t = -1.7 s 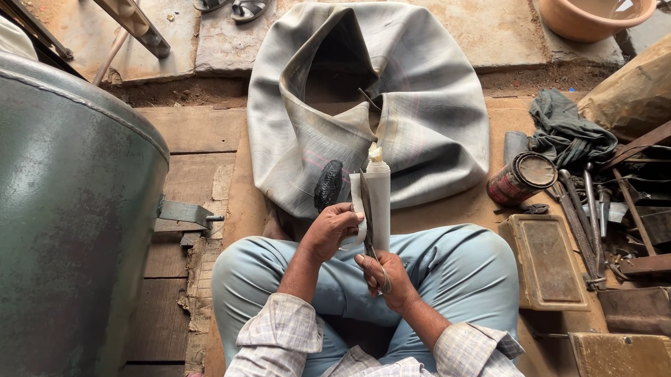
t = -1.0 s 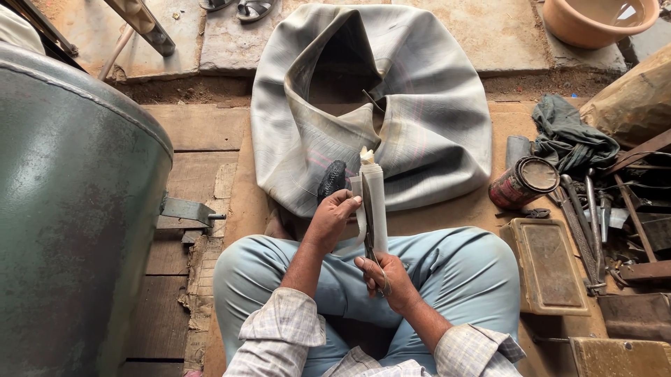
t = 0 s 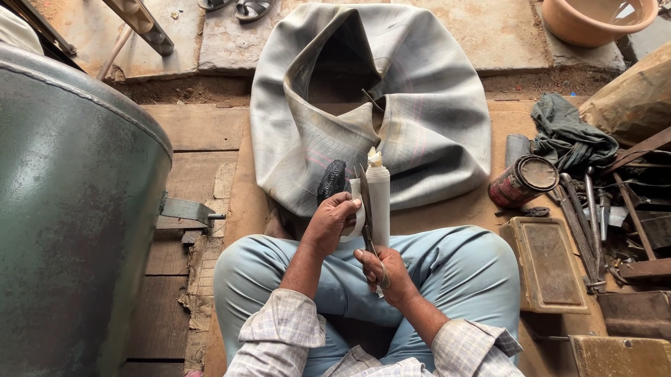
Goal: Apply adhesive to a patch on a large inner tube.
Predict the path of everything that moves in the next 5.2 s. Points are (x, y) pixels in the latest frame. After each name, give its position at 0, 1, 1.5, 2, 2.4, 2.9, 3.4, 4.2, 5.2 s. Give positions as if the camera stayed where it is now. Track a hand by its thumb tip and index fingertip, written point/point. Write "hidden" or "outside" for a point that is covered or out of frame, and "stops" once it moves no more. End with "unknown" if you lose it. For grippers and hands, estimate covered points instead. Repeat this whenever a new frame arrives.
large metal scissors: (368, 228) (365, 221) (361, 221) (360, 216) (363, 215) (370, 217) (586, 217) (600, 257) (597, 229)
white roll of patch rubber: (379, 215) (377, 216) (375, 216) (375, 216) (376, 218) (373, 230) (375, 228) (366, 233) (393, 256)
white-backed black rubber strip: (356, 209) (354, 209) (351, 210) (351, 210) (353, 214) (356, 220) (365, 224) (357, 235) (310, 202)
left hand: (357, 200)/(359, 206) (356, 203)/(354, 208) (353, 204)/(354, 207) (352, 205)/(351, 209) (352, 208)/(356, 207) (354, 215)/(363, 211) (370, 216)/(373, 216) (355, 221)/(363, 218) (323, 199)/(320, 198)
right hand: (358, 251)/(369, 267) (356, 246)/(366, 258) (355, 248)/(365, 260) (354, 242)/(364, 255) (354, 240)/(366, 253) (374, 238)/(376, 250) (565, 241)/(546, 238) (618, 249)/(624, 253) (384, 262)/(385, 257)

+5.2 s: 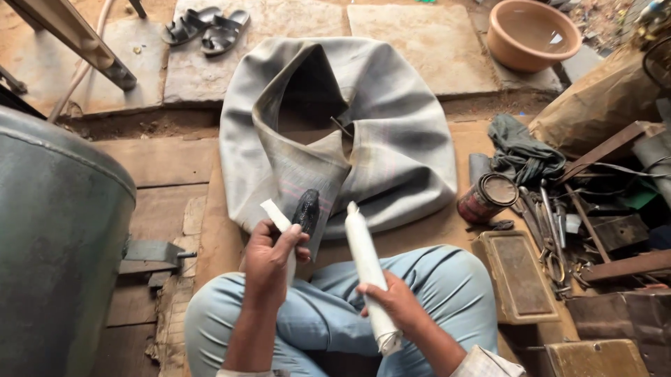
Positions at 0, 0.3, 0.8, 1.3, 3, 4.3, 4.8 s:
white roll of patch rubber: (370, 278) (365, 253) (360, 254) (363, 245) hidden hidden hidden
white-backed black rubber strip: (284, 230) (330, 209) (337, 210) (331, 213) (277, 240) (274, 240) (280, 249)
left hand: (297, 226)/(294, 226) (346, 214)/(339, 214) (347, 210)/(350, 209) (355, 212)/(343, 210) (274, 225)/(275, 223) (272, 232)/(271, 227) (277, 238)/(277, 235)
right hand: (362, 284)/(363, 278) (366, 274)/(366, 241) (380, 182)/(388, 160) (352, 294)/(371, 251) unknown

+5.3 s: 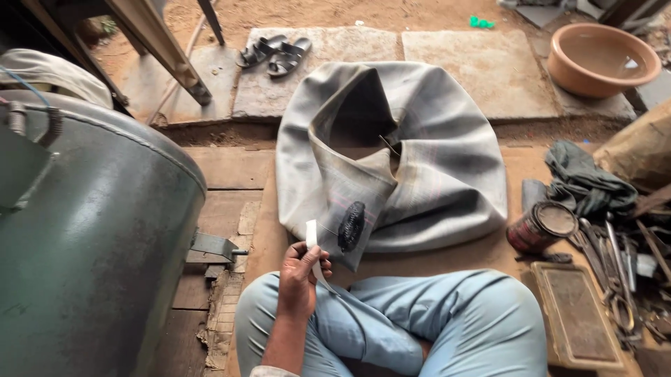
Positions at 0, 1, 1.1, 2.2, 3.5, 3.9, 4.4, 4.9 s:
white-backed black rubber strip: (316, 257) (384, 247) (380, 252) (375, 257) (376, 255) (379, 259) (383, 262) (383, 253)
left hand: (314, 248)/(314, 243) (373, 245)/(375, 255) (373, 246)/(377, 261) (376, 262)/(379, 263) (353, 258)/(362, 256) (360, 260)/(367, 258) (373, 261)/(380, 264) (364, 253)/(370, 253)

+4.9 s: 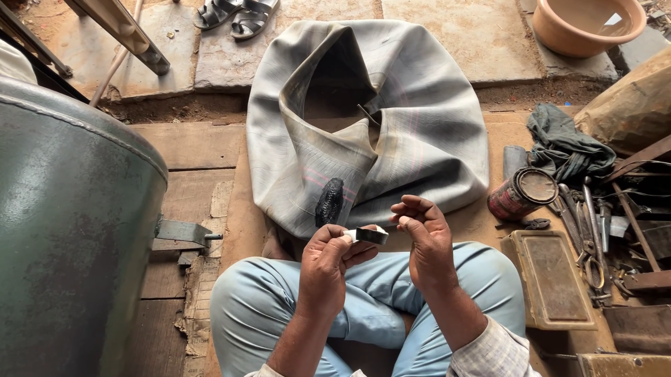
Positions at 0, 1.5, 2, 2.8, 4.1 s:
left hand: (345, 237)/(352, 237) (355, 236)/(362, 236) (341, 233)/(352, 230) (344, 234)/(356, 232) (330, 232)/(342, 229)
right hand: (405, 221)/(405, 200) (393, 223)/(394, 205) (410, 216)/(410, 198) (395, 224)/(404, 200) (410, 222)/(419, 197)

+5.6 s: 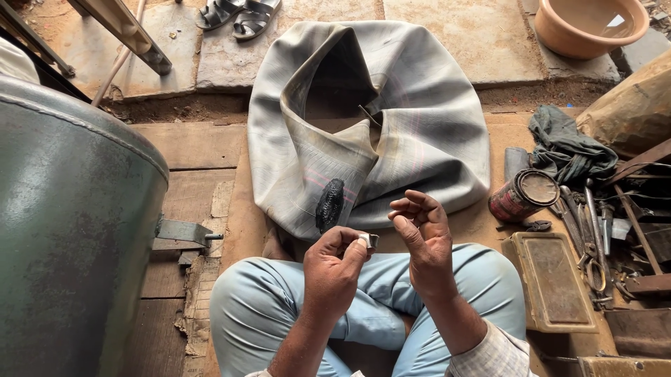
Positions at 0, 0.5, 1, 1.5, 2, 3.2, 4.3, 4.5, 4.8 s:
white-backed black rubber strip: (368, 240) (370, 237) (361, 243) (368, 244) (368, 250) (374, 247) (351, 262) (352, 265) (368, 277)
left hand: (363, 240)/(369, 241) (373, 244)/(375, 243) (356, 242)/(360, 242) (364, 242)/(367, 242) (367, 253)/(370, 254) (369, 245)/(373, 247) (352, 258)/(353, 263) (343, 258)/(347, 263) (350, 271)/(352, 278)
right hand: (402, 222)/(408, 196) (382, 230)/(397, 202) (412, 219)/(415, 193) (390, 229)/(408, 197) (372, 236)/(390, 211) (399, 219)/(392, 201) (364, 272)/(362, 267) (368, 278)/(366, 273) (396, 290)/(390, 279)

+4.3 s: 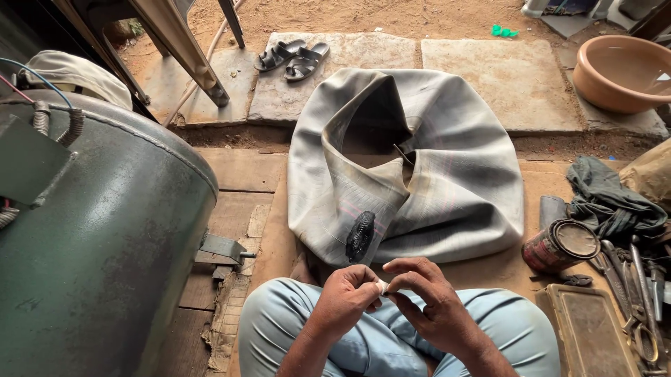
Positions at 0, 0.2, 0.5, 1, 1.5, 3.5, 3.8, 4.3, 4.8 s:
white-backed black rubber strip: (382, 287) (382, 291) (397, 304) (454, 283) (437, 278) (603, 321) (603, 321) (603, 321) hidden
slim metal hand tool: (657, 293) (657, 293) (657, 293) (657, 293) hidden (643, 294) outside outside (557, 234)
left hand: (381, 284)/(382, 290) (371, 284)/(374, 289) (377, 298)/(379, 305) (346, 251)/(349, 257) (322, 232)/(332, 229) (287, 262)/(311, 274) (309, 243)/(316, 240) (320, 235)/(330, 229) (329, 237)/(335, 230)
right hand: (393, 299)/(392, 293) (396, 306)/(396, 299) (424, 321)/(419, 309) (458, 252)/(457, 244) (442, 238)/(439, 228) (627, 310)/(634, 313) outside outside (567, 228)/(543, 223)

